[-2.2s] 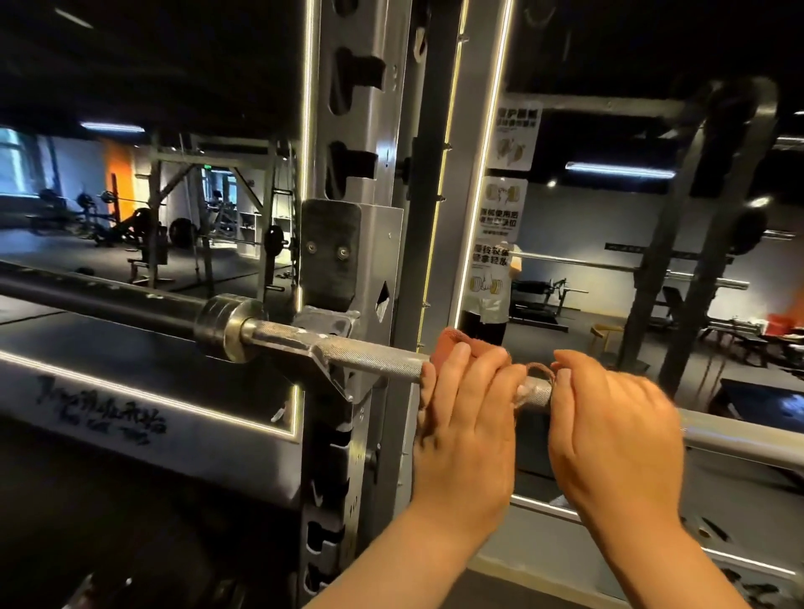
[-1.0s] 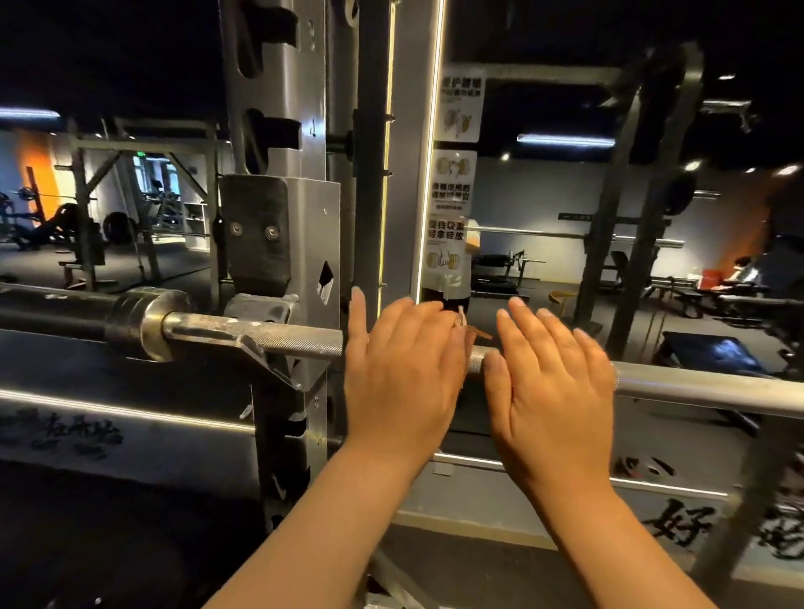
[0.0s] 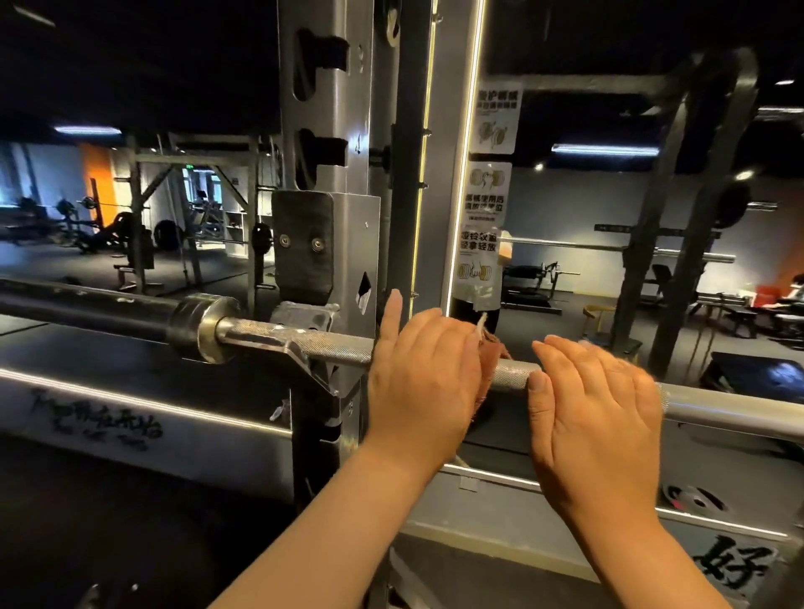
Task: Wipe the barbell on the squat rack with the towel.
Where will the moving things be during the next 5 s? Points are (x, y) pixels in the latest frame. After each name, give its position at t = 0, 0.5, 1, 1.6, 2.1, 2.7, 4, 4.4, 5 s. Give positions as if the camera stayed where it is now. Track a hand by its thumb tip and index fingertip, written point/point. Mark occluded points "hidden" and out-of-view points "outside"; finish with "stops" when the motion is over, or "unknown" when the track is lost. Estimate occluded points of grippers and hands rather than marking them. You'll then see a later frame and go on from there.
reddish-brown towel: (472, 364) (440, 351) (414, 344) (381, 342) (399, 349) (403, 348) (407, 349) (415, 350) (428, 352)
left hand: (466, 328)/(464, 336) (444, 334)/(452, 336) (449, 341)/(456, 328) (399, 358)/(395, 322) (397, 350)/(398, 318) (412, 341)/(422, 332) (428, 348)/(427, 329) (411, 319)/(417, 320) (437, 343)/(422, 327)
right hand: (545, 371)/(549, 344) (546, 344)/(547, 332) (548, 345)/(546, 336) (549, 347)/(545, 341) (550, 343)/(546, 343) (549, 344)/(547, 348) (549, 346)/(549, 354) (548, 345)/(551, 351) (552, 348)/(550, 361)

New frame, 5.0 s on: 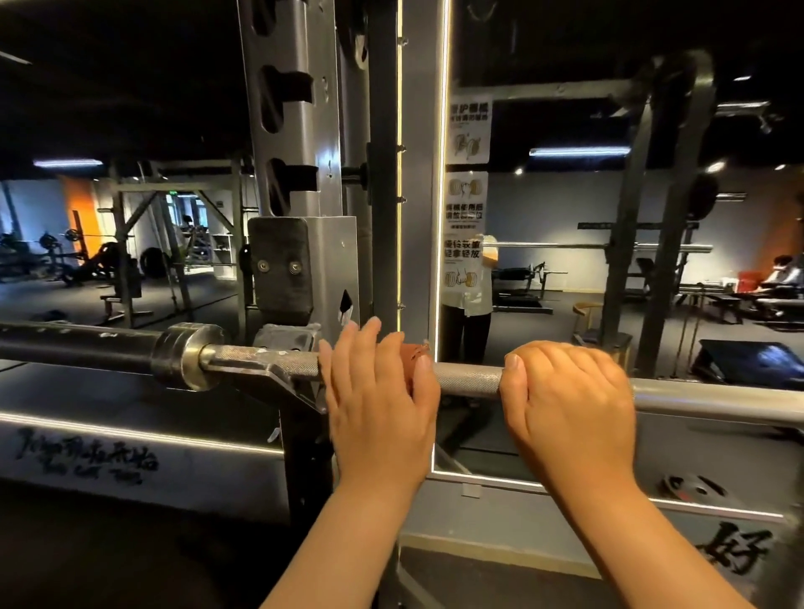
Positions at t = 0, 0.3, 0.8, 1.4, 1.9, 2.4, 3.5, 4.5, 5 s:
reddish-brown towel: (407, 364) (395, 358) (408, 362) (430, 373) (461, 373) hidden (543, 390) (553, 392) (529, 394)
left hand: (414, 356)/(401, 340) (419, 394)/(406, 354) (444, 390)/(434, 346) (434, 357)/(423, 334) (459, 362)/(454, 343) (450, 360)/(455, 311) (450, 374)/(456, 347) (457, 383)/(466, 359) (456, 382)/(467, 360)
right hand: (523, 352)/(525, 364) (522, 353)/(525, 364) (522, 354)/(525, 365) (518, 378)/(522, 352) (519, 382)/(518, 354) (470, 373)/(467, 320) (559, 373)/(558, 362) (561, 373)/(574, 377) (525, 402)/(542, 401)

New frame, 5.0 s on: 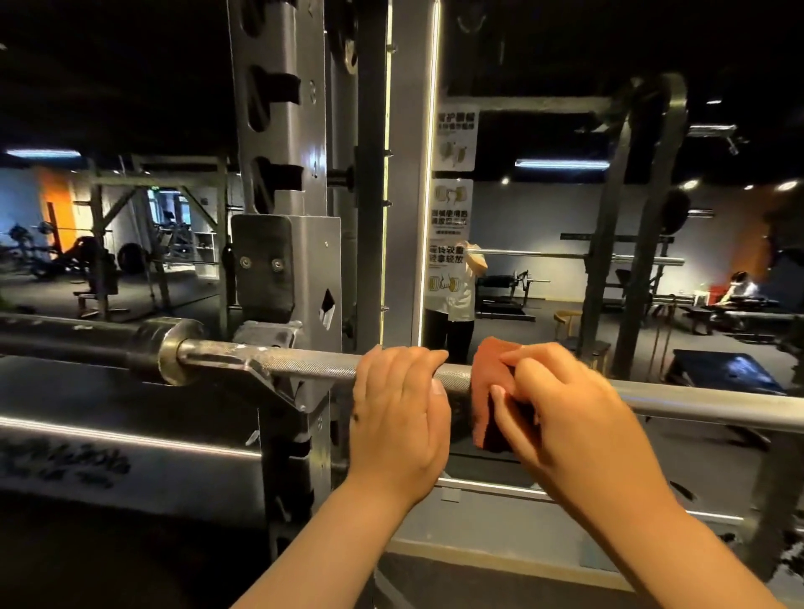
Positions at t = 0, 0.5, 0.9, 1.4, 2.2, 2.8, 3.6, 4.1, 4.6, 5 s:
reddish-brown towel: (500, 392) (488, 391) (502, 396) (491, 405) (422, 388) (410, 386) (340, 374) (382, 367) (363, 367) (377, 362)
left hand: (432, 380)/(443, 359) (428, 382)/(443, 358) (429, 382)/(444, 359) (430, 383)/(444, 359) (392, 386)/(404, 346) (369, 387)/(379, 343) (307, 398)/(321, 345) (370, 355)/(371, 347) (356, 353)/(363, 343) (386, 357)/(379, 341)
right hand: (496, 400)/(512, 398) (479, 359)/(486, 360) (498, 392)/(508, 365) (496, 373)/(506, 364) (428, 372)/(434, 363) (418, 395)/(418, 350) (336, 354)/(357, 366) (384, 338)/(396, 298) (394, 350)/(413, 335) (403, 361)/(420, 347)

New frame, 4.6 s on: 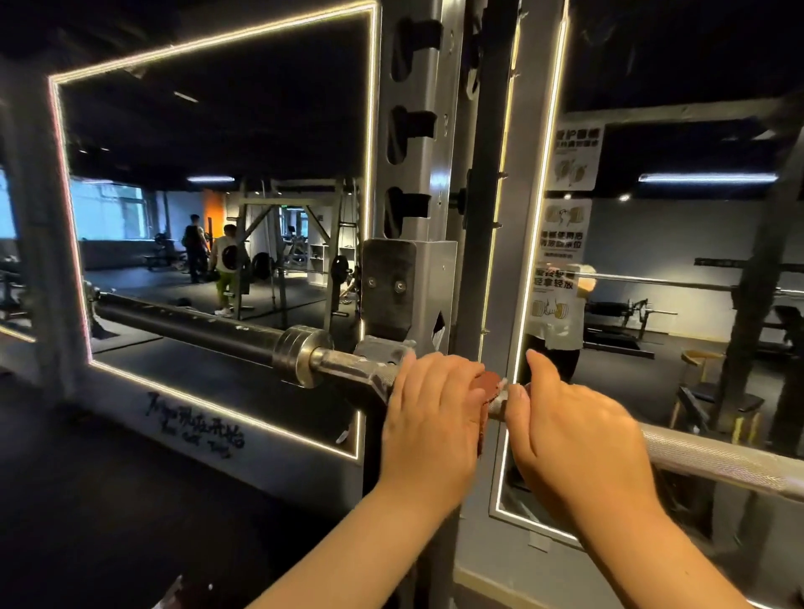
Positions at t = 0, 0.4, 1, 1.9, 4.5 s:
reddish-brown towel: (477, 397) (496, 395) (491, 400) (406, 398) (376, 371)
left hand: (473, 383)/(477, 371) (510, 393)/(496, 372) (492, 400)/(476, 365) (371, 403)/(385, 357) (338, 361)/(347, 322)
right hand: (513, 385)/(531, 369) (521, 397)/(538, 383) (517, 396)/(536, 380) (410, 414)/(415, 343) (371, 356)/(343, 343)

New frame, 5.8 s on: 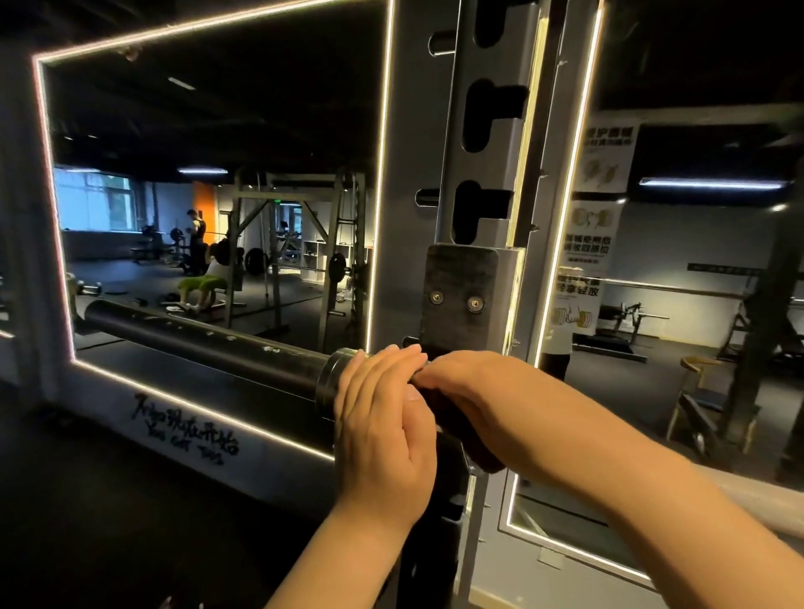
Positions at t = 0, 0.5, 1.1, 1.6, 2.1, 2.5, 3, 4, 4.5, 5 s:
reddish-brown towel: (462, 424) (467, 424) (490, 437) (487, 434) (476, 438) (477, 438) (478, 439) (456, 415) (460, 418) (487, 458)
left hand: (404, 384)/(420, 352) (402, 385)/(416, 344) (399, 390)/(404, 343) (397, 391)/(401, 341) (396, 392)/(403, 348) (397, 392)/(405, 348) (397, 390)/(405, 349) (382, 410)/(385, 358) (388, 407)/(391, 353) (391, 402)/(399, 361)
right hand: (415, 402)/(391, 371) (417, 407)/(411, 422) (441, 405)/(409, 407) (459, 436)/(429, 435) (452, 398)/(399, 384) (442, 388)/(392, 371) (461, 440)/(438, 403) (441, 390)/(395, 365) (422, 377)/(382, 370) (455, 438)/(411, 367)

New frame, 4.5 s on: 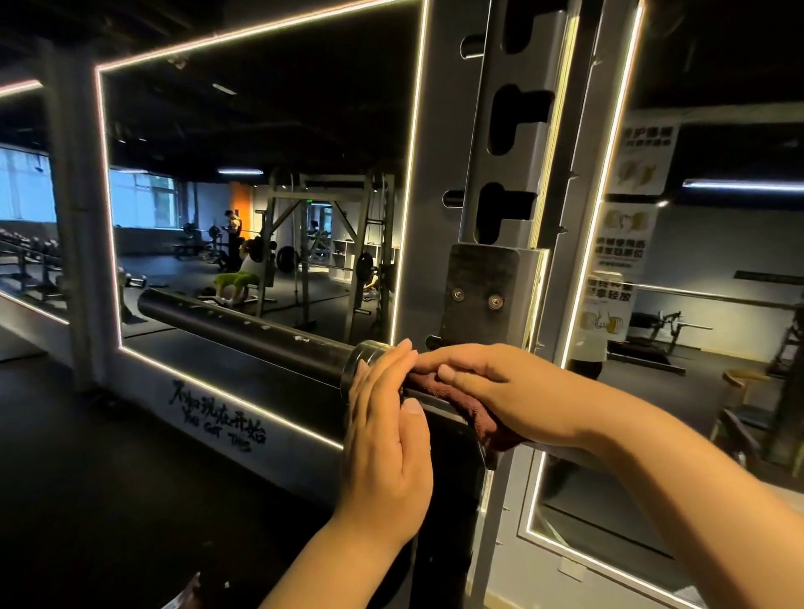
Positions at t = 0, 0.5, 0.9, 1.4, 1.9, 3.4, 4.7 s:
reddish-brown towel: (475, 409) (500, 450) (527, 450) (546, 442) (593, 461) (789, 497) outside
left hand: (406, 396)/(411, 346) (409, 392)/(419, 354) (434, 380)/(449, 349) (467, 392)/(494, 391) (465, 393)/(484, 389) (631, 460)/(636, 435) (802, 528)/(800, 486)
right hand: (439, 369)/(403, 361) (470, 429)/(430, 359) (498, 423)/(497, 374) (528, 454)/(529, 400) (585, 451)/(596, 405) (709, 492)/(713, 448) outside

